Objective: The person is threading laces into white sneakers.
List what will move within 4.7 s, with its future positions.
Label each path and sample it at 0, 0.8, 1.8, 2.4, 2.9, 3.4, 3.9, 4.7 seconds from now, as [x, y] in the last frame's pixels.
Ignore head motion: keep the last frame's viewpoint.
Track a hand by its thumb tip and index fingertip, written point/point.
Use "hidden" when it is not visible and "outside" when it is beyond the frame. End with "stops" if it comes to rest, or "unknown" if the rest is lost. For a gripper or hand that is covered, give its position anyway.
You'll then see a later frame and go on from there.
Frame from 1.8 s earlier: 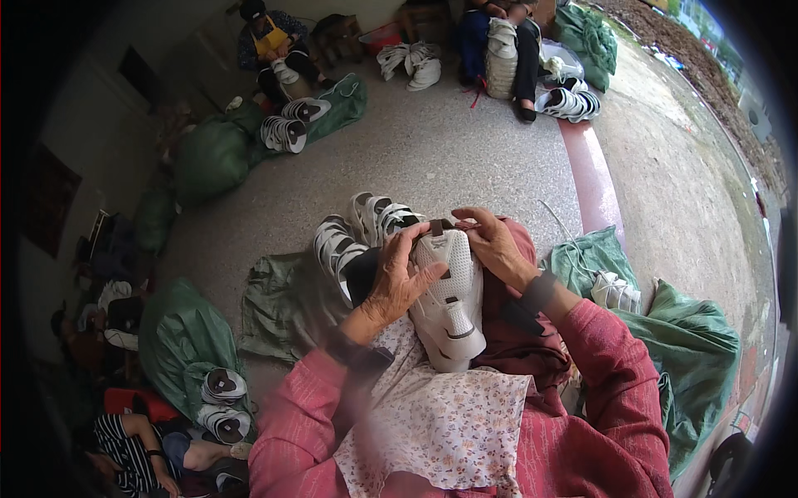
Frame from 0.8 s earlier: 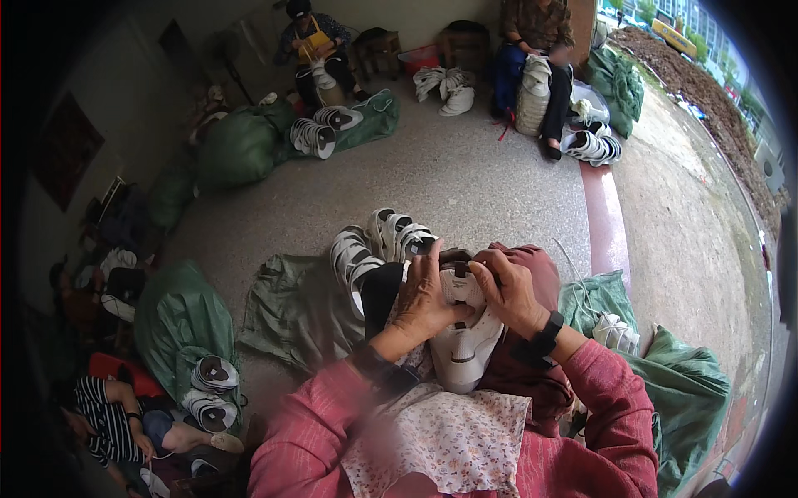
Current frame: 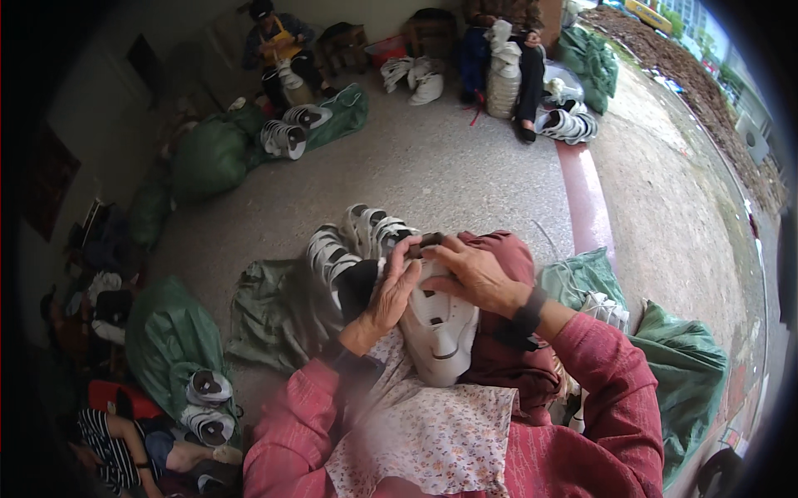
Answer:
bundle of cream shoelaces: hidden hidden [545, 347] [532, 339] [536, 337] [554, 333] [559, 361] [574, 350]
left hand: [420, 262]/[422, 240] [431, 300]/[435, 265] [449, 299]/[448, 261] [453, 302]/[446, 261] [445, 301]/[440, 261] [450, 292]/[451, 254] [545, 375]/[545, 366] [489, 288]/[471, 305]
right hand: [429, 293]/[426, 258] [439, 280]/[442, 259] [577, 337]/[576, 337] [552, 319]/[554, 320] [553, 333]/[556, 326] [571, 335]/[573, 316] [570, 385]/[565, 342] [587, 365]/[587, 327]

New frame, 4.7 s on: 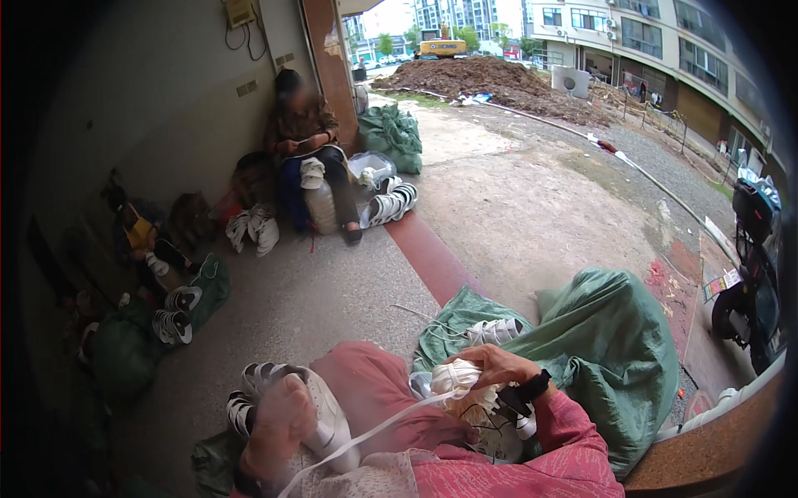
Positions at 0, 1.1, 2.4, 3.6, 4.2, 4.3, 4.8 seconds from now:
bundle of cream shoelaces: [461, 386] [428, 432] [482, 382] [409, 420] stops
single white shoelace: [362, 437] hidden [226, 463] [297, 401] [336, 426] [343, 431] [380, 444]
left hand: [294, 389]/[296, 404] [404, 437]/[399, 432] [136, 418]/[144, 426] [233, 461]/[247, 480] [186, 474]/[187, 472] [178, 475]/[178, 470] [223, 424]/[230, 416]
right hand: [470, 392]/[450, 364] [445, 429]/[408, 423] [498, 363]/[498, 357] [446, 301]/[457, 325] [568, 276]/[563, 273] [572, 279]/[567, 276] [497, 277]/[492, 273]

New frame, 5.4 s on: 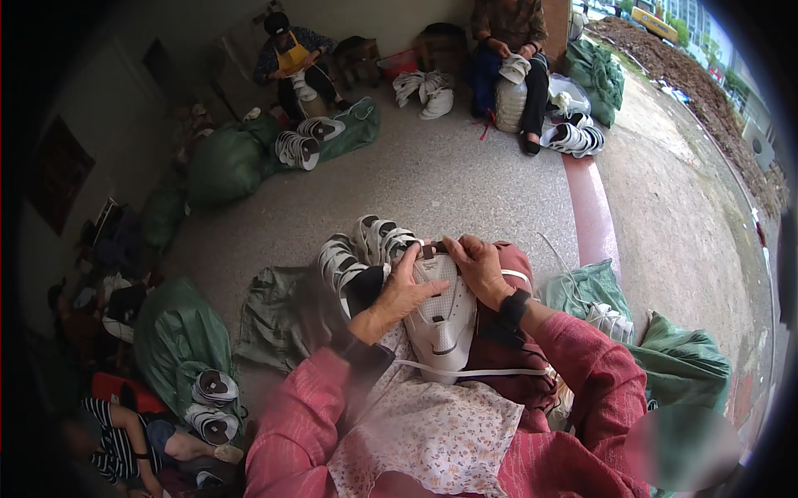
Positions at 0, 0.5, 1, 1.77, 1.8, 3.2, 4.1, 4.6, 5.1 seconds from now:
single white shoelace: [468, 372] [479, 377] [493, 377] [482, 373] [474, 374] [449, 377] [455, 377] stops
left hand: [450, 285]/[433, 244] [455, 289]/[434, 246] [451, 288]/[431, 249] [421, 263]/[432, 249] [424, 260]/[435, 247] [418, 269]/[424, 257] [435, 323]/[434, 317] [437, 329]/[443, 318] [438, 330]/[442, 320]
right hand: [447, 245]/[455, 258] [445, 253]/[459, 258] [442, 262]/[450, 260] [443, 264]/[448, 257] [445, 261]/[450, 255] [444, 322]/[438, 315] [469, 321]/[464, 315] stops

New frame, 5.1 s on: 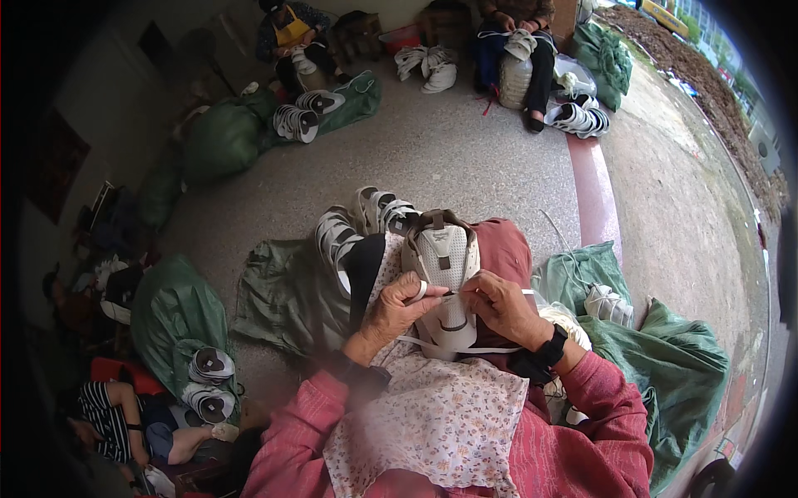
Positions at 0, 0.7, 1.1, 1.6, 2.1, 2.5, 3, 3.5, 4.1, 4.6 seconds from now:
single white shoelace: [455, 350] [457, 351] [477, 351] [482, 350] [479, 349] [480, 348] [482, 347] [482, 348] [395, 319] [445, 298]
left hand: [438, 303]/[442, 292] [439, 307]/[439, 289] [436, 307]/[433, 299] [440, 303]/[434, 297] [436, 302]/[431, 297] [435, 302]/[433, 297] [433, 302]/[431, 296] [423, 297]/[418, 295] [291, 327]/[277, 329] [426, 308]/[416, 320]
right hand: [470, 300]/[469, 293] [459, 300]/[452, 287] [456, 301]/[447, 291] [463, 296]/[461, 288] [457, 298]/[448, 288] [458, 298]/[448, 288] [461, 290]/[449, 285] [457, 300]/[433, 289] [481, 288]/[471, 271] [567, 308]/[575, 309]

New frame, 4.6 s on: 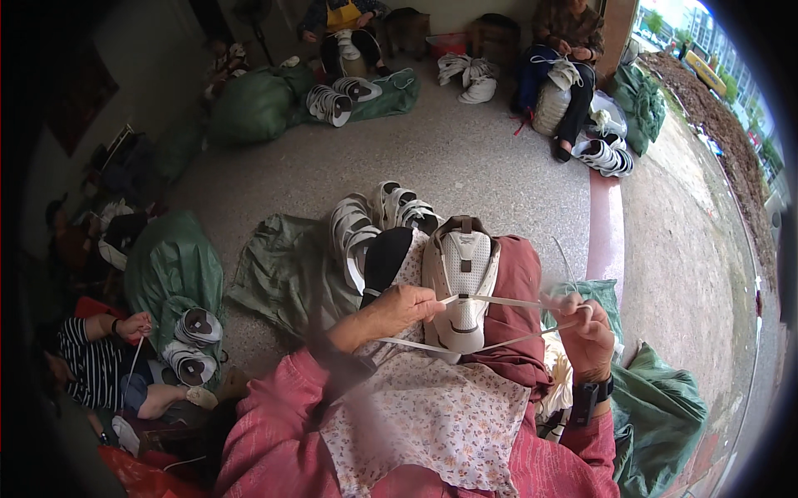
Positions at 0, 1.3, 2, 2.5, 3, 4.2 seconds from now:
single white shoelace: [463, 299] [456, 295] [479, 302] [482, 297] [481, 303] [437, 298]
left hand: [441, 306]/[427, 317] [127, 298]/[133, 285] [471, 293]/[476, 282] [471, 291]/[478, 286] [477, 285]/[477, 281] [393, 271]/[390, 251]
right hand: [575, 328]/[583, 330] [635, 314]/[633, 309] [490, 305]/[490, 304] [492, 293]/[494, 275] [483, 307]/[490, 291] [471, 307]/[465, 292]

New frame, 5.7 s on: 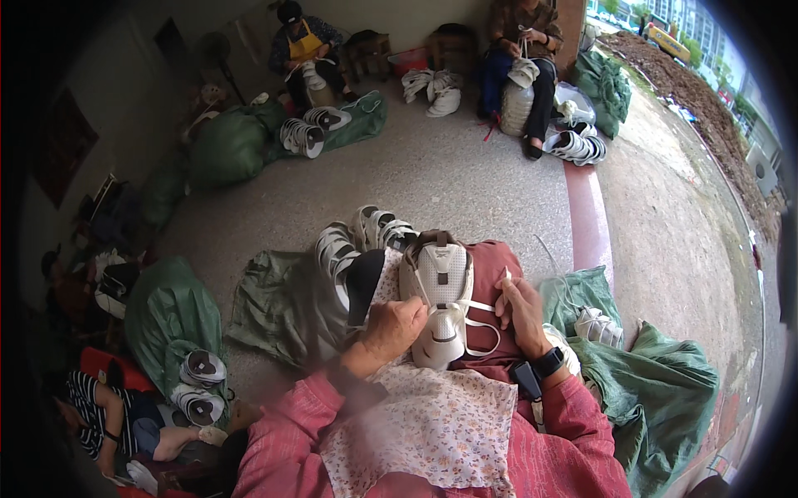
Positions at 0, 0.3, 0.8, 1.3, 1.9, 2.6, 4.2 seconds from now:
single white shoelace: [464, 310] [470, 315] [474, 333] [465, 327] [463, 332] [442, 339] [436, 315]
left hand: [425, 310]/[415, 316] [419, 309]/[414, 304] [418, 320]/[424, 300] [413, 322]/[417, 307] [416, 327]/[420, 310] [415, 317]/[410, 312] [362, 259]/[369, 289]
right hand: [507, 281]/[497, 290] [516, 270]/[506, 279] [451, 285]/[448, 279] [451, 291]/[448, 286] [438, 295]/[431, 292] [428, 313]/[427, 308] [545, 251]/[533, 252]

